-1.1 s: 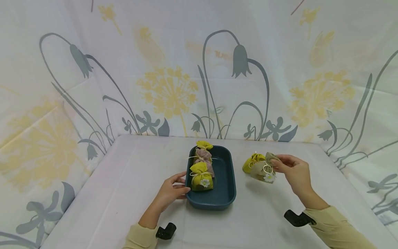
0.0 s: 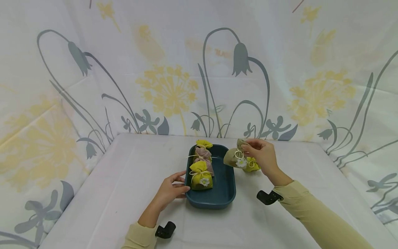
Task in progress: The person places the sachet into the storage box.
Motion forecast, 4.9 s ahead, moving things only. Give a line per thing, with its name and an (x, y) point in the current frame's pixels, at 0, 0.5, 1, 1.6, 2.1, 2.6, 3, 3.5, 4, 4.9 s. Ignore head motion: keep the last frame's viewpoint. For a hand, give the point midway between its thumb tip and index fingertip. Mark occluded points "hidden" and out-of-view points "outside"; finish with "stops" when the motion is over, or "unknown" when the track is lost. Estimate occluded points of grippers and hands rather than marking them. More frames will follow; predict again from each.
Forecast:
olive-beige cloth sachet: (236, 156) (226, 154) (220, 151) (219, 154) (219, 158) stops
right hand: (244, 143) (233, 141) (225, 137) (225, 143) (224, 148) (230, 148) (237, 150) (250, 155) (262, 158) (258, 157)

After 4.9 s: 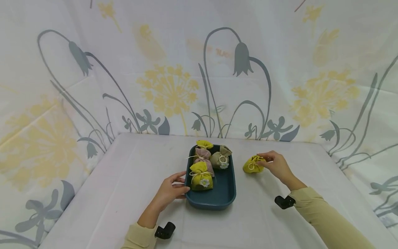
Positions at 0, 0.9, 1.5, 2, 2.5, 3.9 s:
yellow cloth sachet: (254, 165) (252, 172) (245, 167) (233, 163) (219, 164) (219, 176)
right hand: (258, 158) (259, 161) (254, 155) (241, 150) (227, 152) (223, 165)

